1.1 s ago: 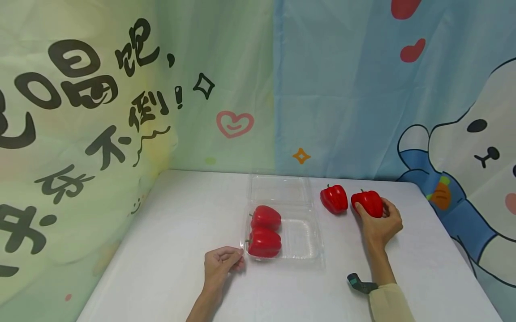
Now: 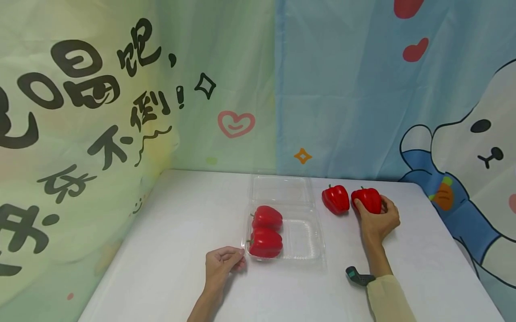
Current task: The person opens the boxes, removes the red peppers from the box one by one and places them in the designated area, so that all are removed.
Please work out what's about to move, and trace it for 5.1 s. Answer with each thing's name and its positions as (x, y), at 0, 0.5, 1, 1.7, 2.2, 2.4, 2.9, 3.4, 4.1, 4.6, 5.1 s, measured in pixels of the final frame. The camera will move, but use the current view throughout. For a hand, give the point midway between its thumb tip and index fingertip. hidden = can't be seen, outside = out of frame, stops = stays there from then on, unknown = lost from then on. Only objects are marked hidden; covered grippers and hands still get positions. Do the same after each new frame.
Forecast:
right hand: (378, 195) (376, 194) (374, 194) (372, 196) (372, 197) (372, 198) (378, 197) (379, 193) (373, 193) (361, 194) (348, 198)

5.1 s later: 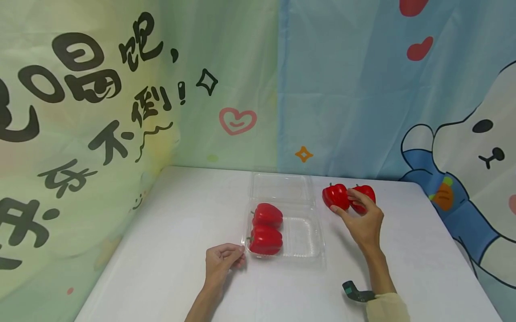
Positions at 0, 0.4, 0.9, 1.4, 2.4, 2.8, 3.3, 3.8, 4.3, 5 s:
right hand: (349, 197) (340, 201) (333, 203) (327, 206) (314, 211) (311, 213) (307, 215) (301, 217) (294, 223) (286, 227)

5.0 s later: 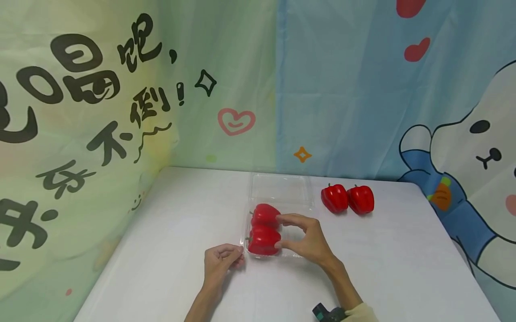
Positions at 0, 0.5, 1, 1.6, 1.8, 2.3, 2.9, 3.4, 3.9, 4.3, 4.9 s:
right hand: (285, 227) (280, 230) (277, 233) stops

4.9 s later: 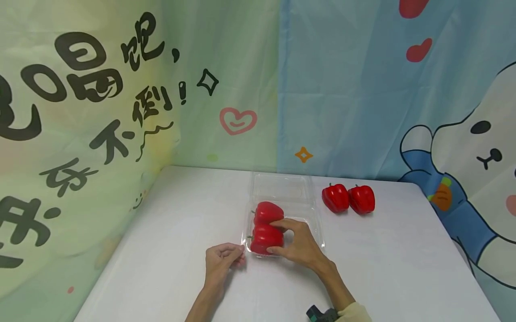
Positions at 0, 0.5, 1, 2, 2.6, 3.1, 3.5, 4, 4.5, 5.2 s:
red bell pepper: (267, 239) (269, 238) (271, 236) (272, 234) (274, 234) (275, 233) (277, 232) (281, 229) (286, 225) (292, 223)
right hand: (278, 234) (279, 232) (280, 230) (282, 228) (283, 228) (284, 228) (287, 227) (291, 224) (297, 222) (303, 219)

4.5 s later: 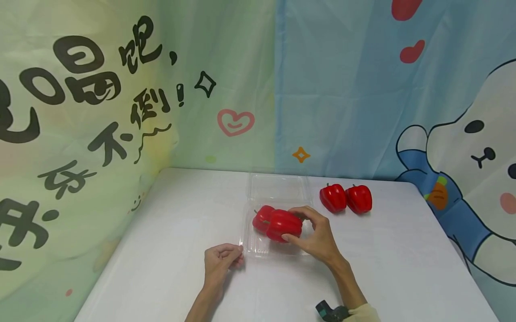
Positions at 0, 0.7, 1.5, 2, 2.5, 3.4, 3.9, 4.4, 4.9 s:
red bell pepper: (284, 225) (290, 223) (296, 222) (300, 220) (304, 218) (314, 216) (319, 214) (325, 215) (330, 215)
right hand: (295, 221) (301, 218) (307, 217) (312, 216) (316, 214) (327, 212) (332, 212) (337, 211) (343, 212)

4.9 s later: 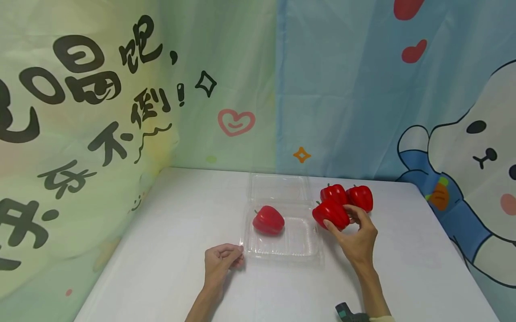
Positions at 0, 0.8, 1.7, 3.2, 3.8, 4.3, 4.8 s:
red bell pepper: (331, 216) (336, 216) (341, 220) (345, 226) stops
right hand: (343, 212) (349, 212) (352, 216) (357, 222) (356, 224) (353, 227) (351, 229)

